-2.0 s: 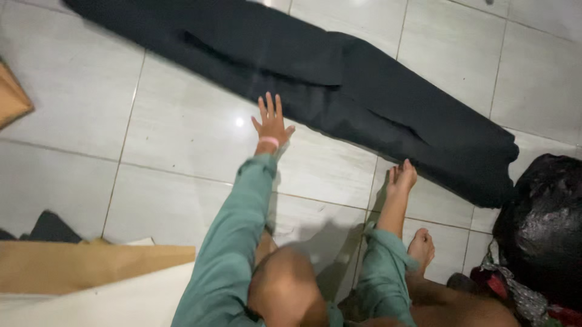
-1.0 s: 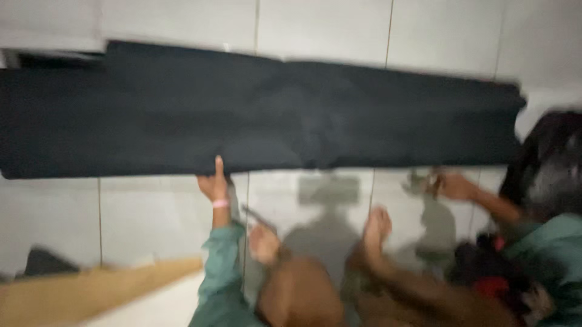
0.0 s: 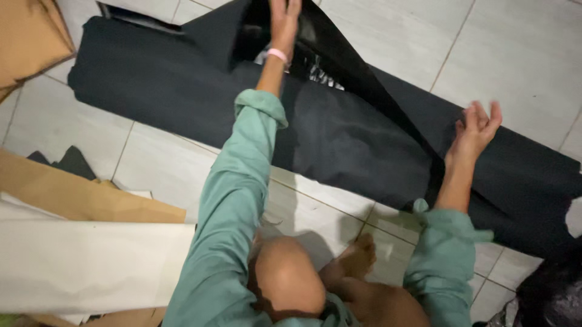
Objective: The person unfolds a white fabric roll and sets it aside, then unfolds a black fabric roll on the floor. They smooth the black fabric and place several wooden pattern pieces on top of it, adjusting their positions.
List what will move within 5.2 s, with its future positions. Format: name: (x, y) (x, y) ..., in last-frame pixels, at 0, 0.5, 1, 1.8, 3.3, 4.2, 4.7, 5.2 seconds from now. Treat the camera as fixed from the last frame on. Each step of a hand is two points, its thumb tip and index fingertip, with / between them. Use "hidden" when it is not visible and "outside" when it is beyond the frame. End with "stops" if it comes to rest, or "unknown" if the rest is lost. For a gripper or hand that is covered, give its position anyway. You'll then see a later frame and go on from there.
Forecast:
black fabric roll: (318, 123) (319, 120) (322, 111) (298, 149) (325, 120) (331, 80) (340, 84) (298, 141)
left hand: (301, 0)/outside (291, 67)/(280, 49) (271, 27)/outside (220, 214)/(212, 205) (316, 187)/(321, 152) (313, 119)/(319, 98) (315, 65)/(322, 52) (252, 224)/(257, 194)
right hand: (462, 114)/(467, 109) (404, 127)/(427, 124) (445, 104)/(466, 84) (392, 240)/(401, 239) (314, 188)/(336, 163) (365, 125)/(378, 101) (385, 107)/(401, 90) (336, 237)/(333, 228)

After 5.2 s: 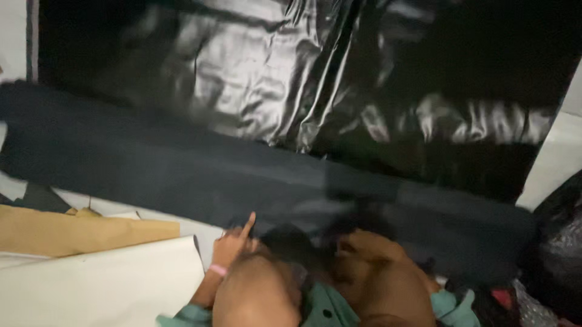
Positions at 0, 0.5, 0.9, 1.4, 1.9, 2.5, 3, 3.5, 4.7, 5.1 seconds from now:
black fabric roll: (286, 136) (299, 108) (301, 92) (296, 87) (297, 98) (302, 92) outside outside outside outside
left hand: (255, 234)/(254, 203) (295, 105)/(274, 69) (298, 83)/(278, 46) (290, 91)/(276, 62) (281, 157)/(278, 133) (285, 161)/(277, 155) (317, 64)/(315, 44) outside outside outside
right hand: (344, 230)/(340, 221) (372, 125)/(406, 104) (377, 102)/(412, 80) (378, 123)/(405, 100) (354, 174)/(369, 161) (343, 186)/(344, 181) outside outside outside outside

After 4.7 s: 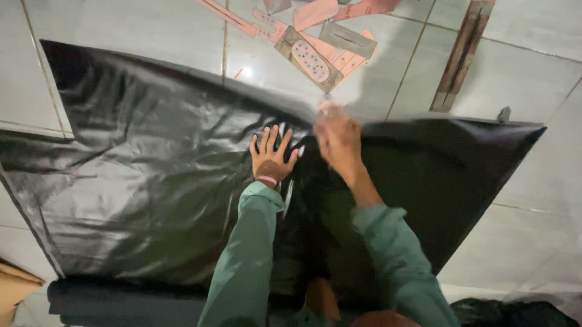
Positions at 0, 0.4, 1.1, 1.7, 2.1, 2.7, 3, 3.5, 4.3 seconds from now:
black fabric roll: (282, 195) (262, 210) (259, 203) (259, 205) (264, 208) (265, 228) (247, 236) (249, 230) (251, 223)
brown rectangular slotted template: (308, 59) (301, 65) (290, 77) (290, 77) (290, 77) (290, 77) (290, 77) (300, 83) outside
pink perforated oval template: (310, 61) (307, 66) (280, 99) stops
thin silver pen: hidden hidden hidden (312, 51) (334, 65) (362, 84) (297, 171) hidden hidden
pink strip template with gray tip: (277, 32) (277, 32) (277, 32) (277, 32) (287, 47) (292, 50) stops
left hand: (296, 155)/(289, 133) (292, 169)/(281, 148) (291, 168)/(284, 148) (294, 164)/(283, 150) (294, 159)/(284, 148) (296, 158)/(287, 143) (274, 149)/(275, 142) (285, 91)/(284, 62) (172, 15)/(177, 10)
right hand: (314, 140)/(317, 131) (311, 88)/(325, 67) (310, 88)/(310, 56) (297, 88)/(297, 73) (320, 45)/(321, 43) (365, 107)/(363, 91) (297, 175)/(305, 168) (302, 149)/(329, 143) (332, 156)/(342, 149)

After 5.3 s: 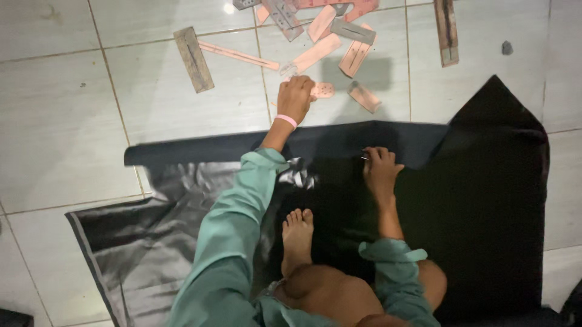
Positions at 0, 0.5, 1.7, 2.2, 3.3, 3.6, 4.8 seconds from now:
black fabric roll: (327, 236) (329, 226) (315, 193) (324, 193) stops
pink perforated oval template: (316, 90) (164, 61) (120, 55) stops
thin silver pen: (366, 158) hidden (349, 6) outside (347, 1) hidden hidden
pink template with red print: outside outside outside outside outside (355, 27) (355, 27)
left hand: (315, 97)/(313, 82) (174, 70)/(157, 69) (281, 101)/(268, 81) (281, 101)/(268, 83) (281, 107)/(269, 88) (280, 103)/(268, 85) (279, 98)/(267, 79)
right hand: (368, 156)/(367, 148) (376, 116)/(378, 108) outside outside (332, 5)/outside outside (370, 19)/(379, 2)

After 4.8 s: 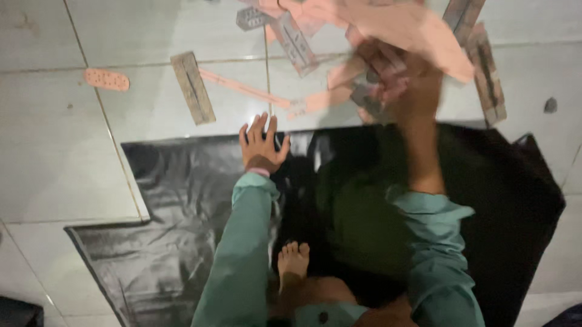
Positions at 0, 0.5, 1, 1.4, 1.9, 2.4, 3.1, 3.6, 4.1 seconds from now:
black fabric roll: (323, 232) (314, 237) (305, 257) (305, 247) (316, 235) (278, 239) (258, 242) stops
long curved pink template: (400, 25) (381, 47) stops
thin silver pen: hidden hidden hidden (408, 201) (475, 163) (338, 245) stops
pink trapezoid template: hidden hidden hidden hidden hidden hidden outside (389, 3) (391, 12)
left hand: (287, 137)/(274, 116) (293, 158)/(283, 146) (293, 232)/(296, 227) (289, 212)/(277, 212) (299, 178)/(302, 164) (293, 240)/(288, 212) (327, 184)/(320, 169) (360, 155)/(339, 142) (385, 138)/(373, 120)
right hand: (400, 73)/(415, 58) (352, 239)/(358, 229) (368, 245)/(379, 235) (408, 248)/(409, 227) (476, 198)/(474, 170) (404, 44)/outside (378, 30)/(387, 0) (395, 92)/(417, 66) (438, 152)/(464, 130)

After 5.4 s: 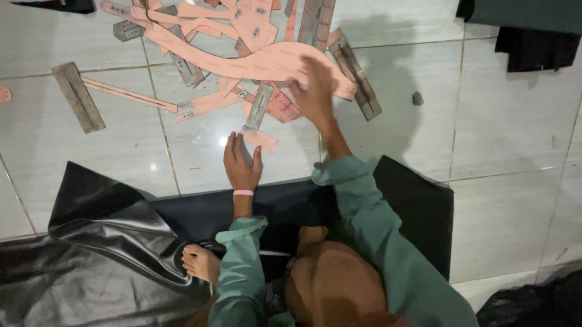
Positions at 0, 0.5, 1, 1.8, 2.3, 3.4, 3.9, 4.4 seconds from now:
long curved pink template: (259, 64) (259, 64) (259, 64) (259, 64) (272, 59) (336, 48) (324, 52) (324, 52)
long dark-stained wooden template: (356, 75) (353, 64) (350, 62) (395, 73) (396, 81) stops
right hand: (290, 84)/(305, 59) (351, 96)/(373, 79) (361, 96)/(379, 88) (362, 98)/(381, 84) (317, 88)/(333, 72) (358, 93)/(383, 82) (260, 67)/(279, 35) (271, 26)/(280, 10)

